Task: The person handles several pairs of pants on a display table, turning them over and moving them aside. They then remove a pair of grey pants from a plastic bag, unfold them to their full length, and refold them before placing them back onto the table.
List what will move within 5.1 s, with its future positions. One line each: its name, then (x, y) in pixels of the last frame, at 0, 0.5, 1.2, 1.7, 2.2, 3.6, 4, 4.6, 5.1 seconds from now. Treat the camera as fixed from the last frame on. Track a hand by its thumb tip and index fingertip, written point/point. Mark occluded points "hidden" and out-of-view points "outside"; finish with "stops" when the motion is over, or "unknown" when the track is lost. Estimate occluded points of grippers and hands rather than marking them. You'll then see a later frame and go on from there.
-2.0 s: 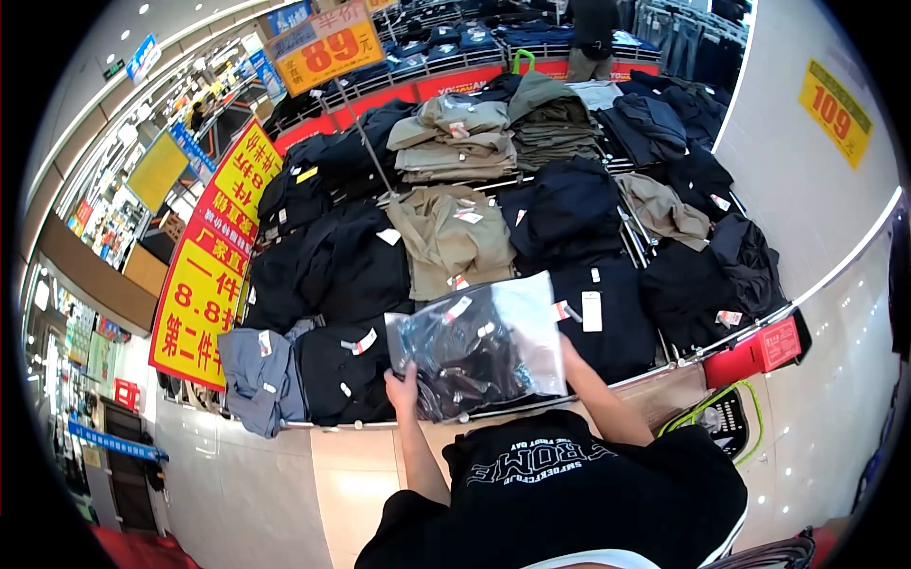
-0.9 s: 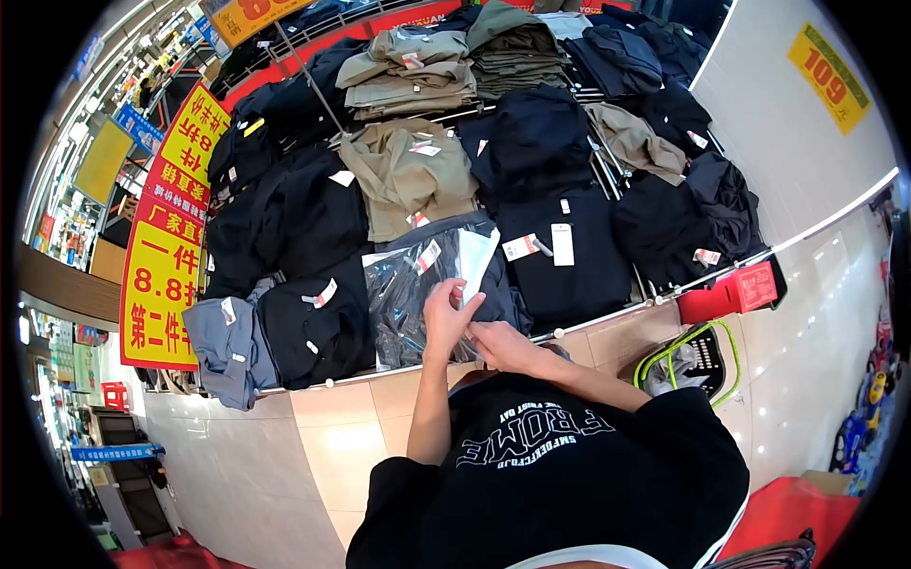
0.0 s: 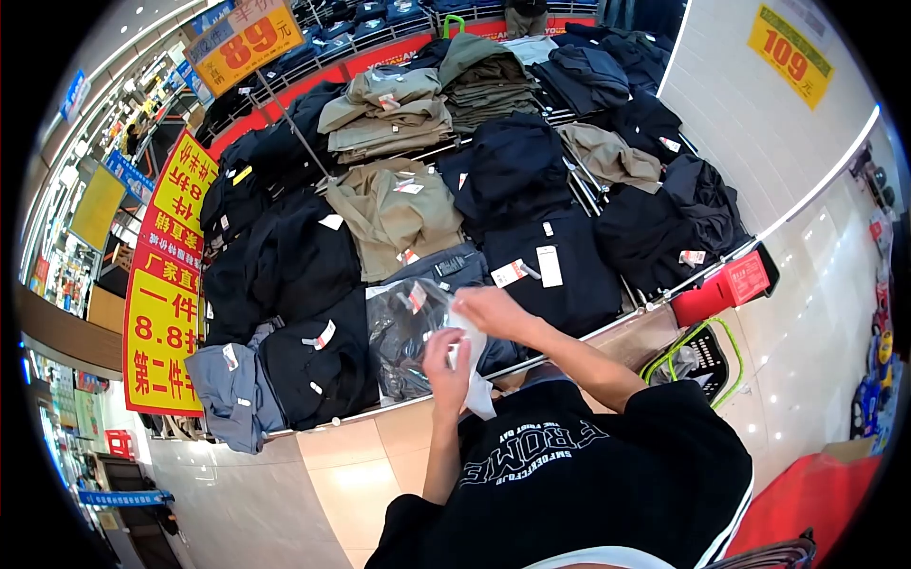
clear and white plastic bag: (424, 340) (428, 346) (399, 357) (403, 367) (419, 364) (433, 335) (427, 331) (435, 328) (442, 329)
folded black pants with tags: (406, 337) (391, 328) (400, 372) (403, 378) (418, 373) (398, 334) (398, 337) (405, 338) (417, 337)
left hand: (466, 343)/(463, 337) (434, 331)/(435, 330) (288, 340)/(293, 340) (341, 341)/(346, 341) (358, 332)/(363, 330) (436, 343)/(440, 356) (452, 337)/(456, 347) (480, 347)/(476, 350) (380, 364)/(378, 374)
right hand: (457, 311)/(463, 306) (446, 341)/(454, 332) (506, 353)/(516, 349) (472, 386)/(469, 377) (478, 380)/(476, 373) (494, 335)/(504, 331) (468, 344)/(462, 348) (433, 334)/(456, 305) (439, 315)/(452, 301)

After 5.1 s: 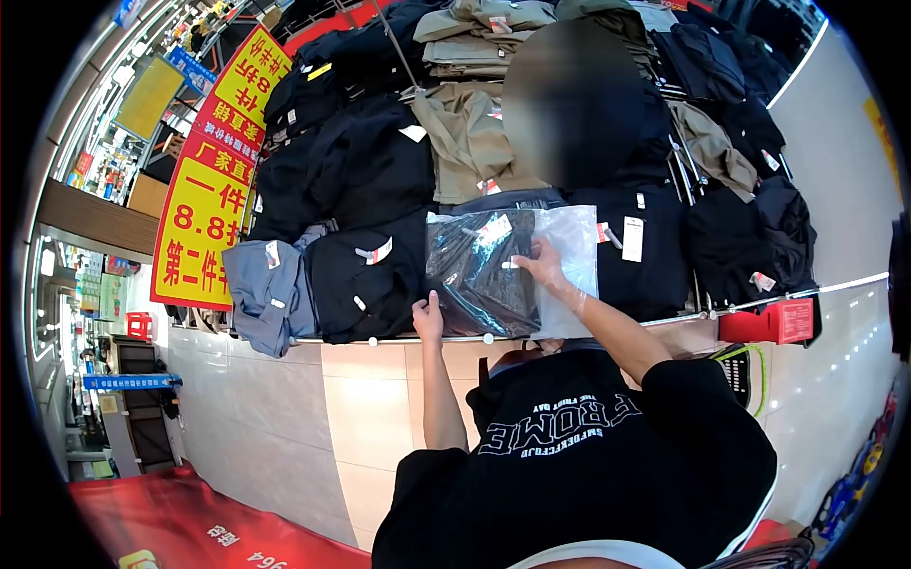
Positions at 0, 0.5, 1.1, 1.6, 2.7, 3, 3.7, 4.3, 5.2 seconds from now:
clear and white plastic bag: (510, 272) (509, 272) (508, 278) (509, 296) (508, 304) (509, 305) (510, 304) (444, 280) (402, 280)
folded black pants with tags: (481, 273) (486, 275) (487, 277) (490, 292) (487, 303) (488, 304) (496, 304) (640, 262) (638, 312)
left hand: (435, 292)/(428, 301) (443, 296)/(436, 308) (435, 294)/(440, 297) (425, 287)/(435, 300) (428, 321)/(437, 323) (431, 322)/(436, 323) (419, 324)/(430, 326) (330, 303)/(321, 313) (541, 279)/(575, 281)
right hand: (512, 257)/(527, 246) (511, 257)/(526, 246) (500, 269)/(516, 253) (515, 274)/(511, 265) (501, 288)/(496, 287) (500, 288)/(497, 285) (525, 285)/(522, 283) (661, 267)/(660, 247) (690, 333)/(687, 313)

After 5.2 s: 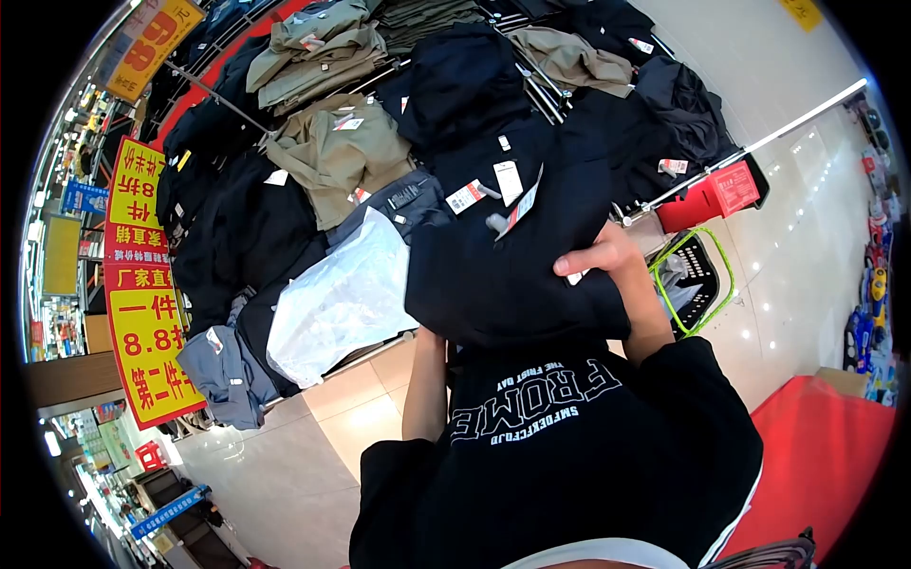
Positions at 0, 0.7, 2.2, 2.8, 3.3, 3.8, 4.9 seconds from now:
folded black pants with tags: (512, 263) (512, 339) (405, 252) (400, 248) (405, 245) (402, 240) (403, 247)
left hand: (417, 267)/(455, 253) (386, 371)/(372, 349) (391, 336)/(390, 337) (410, 285)/(408, 290) (407, 292)/(412, 299) (376, 268)/(380, 277) (352, 263)/(348, 264)
right hand: (556, 270)/(544, 252) (615, 378)/(570, 361) (439, 235)/(433, 203) (456, 239)/(457, 225) (400, 169)/(392, 156) (409, 239)/(414, 221) (405, 198)/(427, 184)

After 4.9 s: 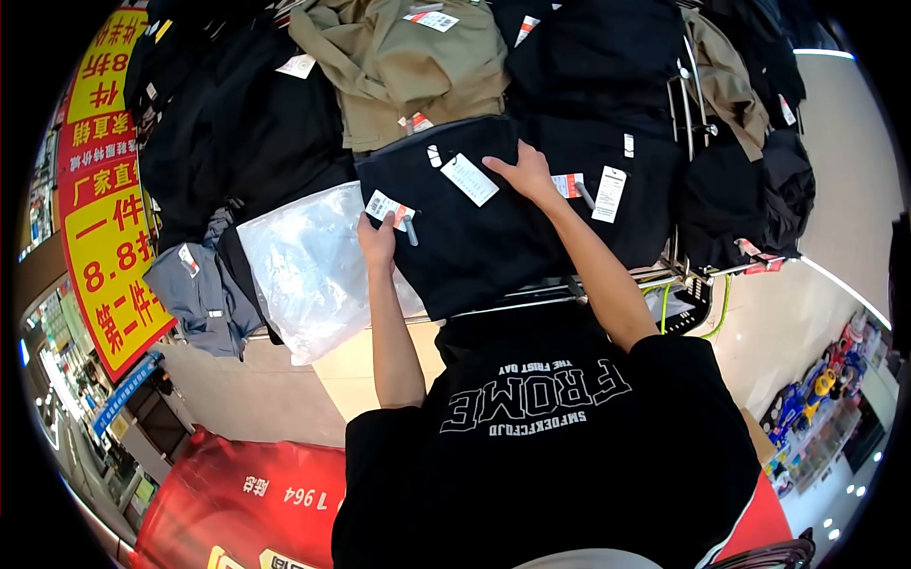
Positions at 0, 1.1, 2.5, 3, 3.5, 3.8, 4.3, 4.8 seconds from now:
folded black pants with tags: (463, 218) (462, 215) (634, 211) (621, 200) (610, 204) (602, 193) (610, 199) (613, 200)
left hand: (387, 213)/(380, 208) (388, 191)/(379, 168) (554, 154)/(509, 146) (581, 233)/(542, 232) (560, 239)/(537, 239) (570, 248)/(529, 231) (568, 235)/(538, 226) (560, 240)/(536, 233)
right hand: (487, 159)/(517, 145) (513, 202)/(511, 179) (703, 169)/(728, 151) (683, 227)/(691, 217) (693, 215)/(707, 200) (716, 203)/(734, 195) (667, 155)/(676, 151) (691, 150)/(692, 151)

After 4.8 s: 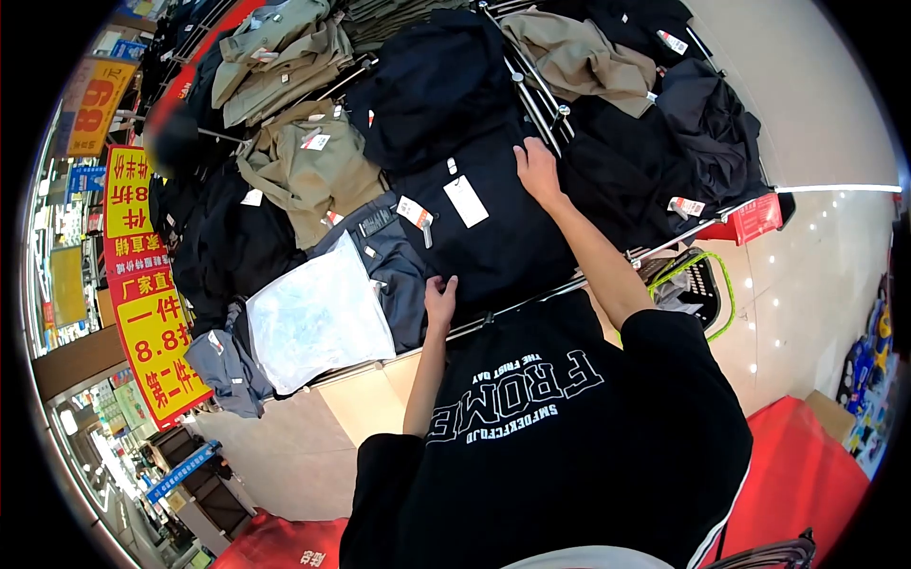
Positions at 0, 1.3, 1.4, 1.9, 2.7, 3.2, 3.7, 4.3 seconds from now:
clear and white plastic bag: (319, 316) (319, 316) (319, 316) (319, 316) (318, 310) (461, 173) (497, 171) (497, 171)
folded black pants with tags: (485, 225) (490, 228) (488, 226) (486, 221) (453, 317) stops
dark grey pants: (391, 263) (391, 263) (391, 263) (391, 263) (391, 263) (391, 263) (391, 263) (364, 320)
left hand: (453, 277)/(440, 277) (456, 266)/(447, 271) (455, 269)/(436, 270) (473, 221)/(431, 201) (359, 313)/(352, 312) (486, 274)/(484, 266) (419, 273)/(380, 274) (390, 347)/(384, 345)
right hand: (519, 145)/(525, 144) (546, 189)/(568, 178) (547, 197)/(569, 181) (510, 189)/(531, 158) (511, 196)/(529, 164) (500, 243)/(492, 229) (534, 286)/(551, 297) (425, 325)/(412, 291)

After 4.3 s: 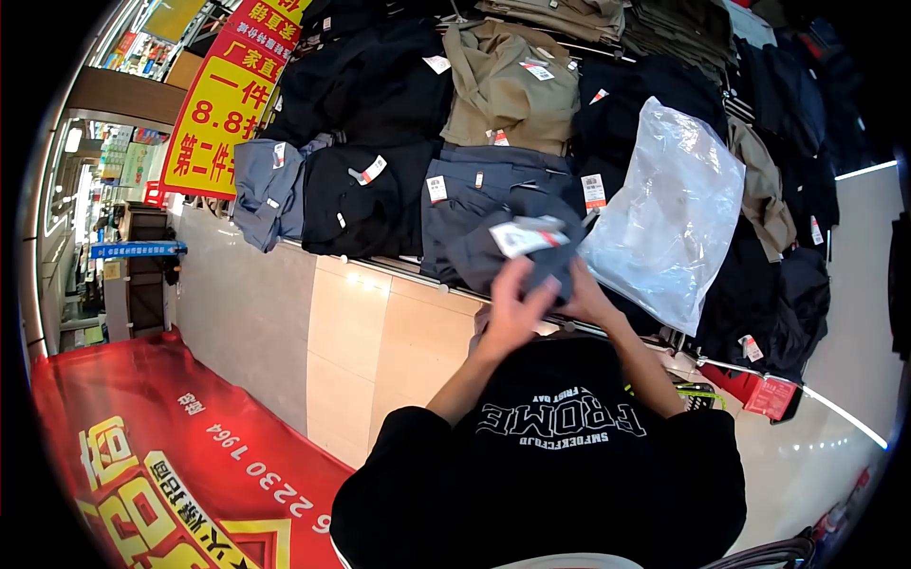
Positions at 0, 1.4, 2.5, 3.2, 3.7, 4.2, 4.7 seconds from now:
dark grey pants: (510, 242) (502, 371) (364, 322) (412, 313) (487, 390) (523, 397) (480, 308)
left hand: (558, 285)/(549, 279) (442, 414)/(451, 386) (283, 396)/(284, 370) (298, 362)/(285, 350) (368, 368)/(391, 363) (448, 355)/(456, 341) (302, 362)/(283, 346)

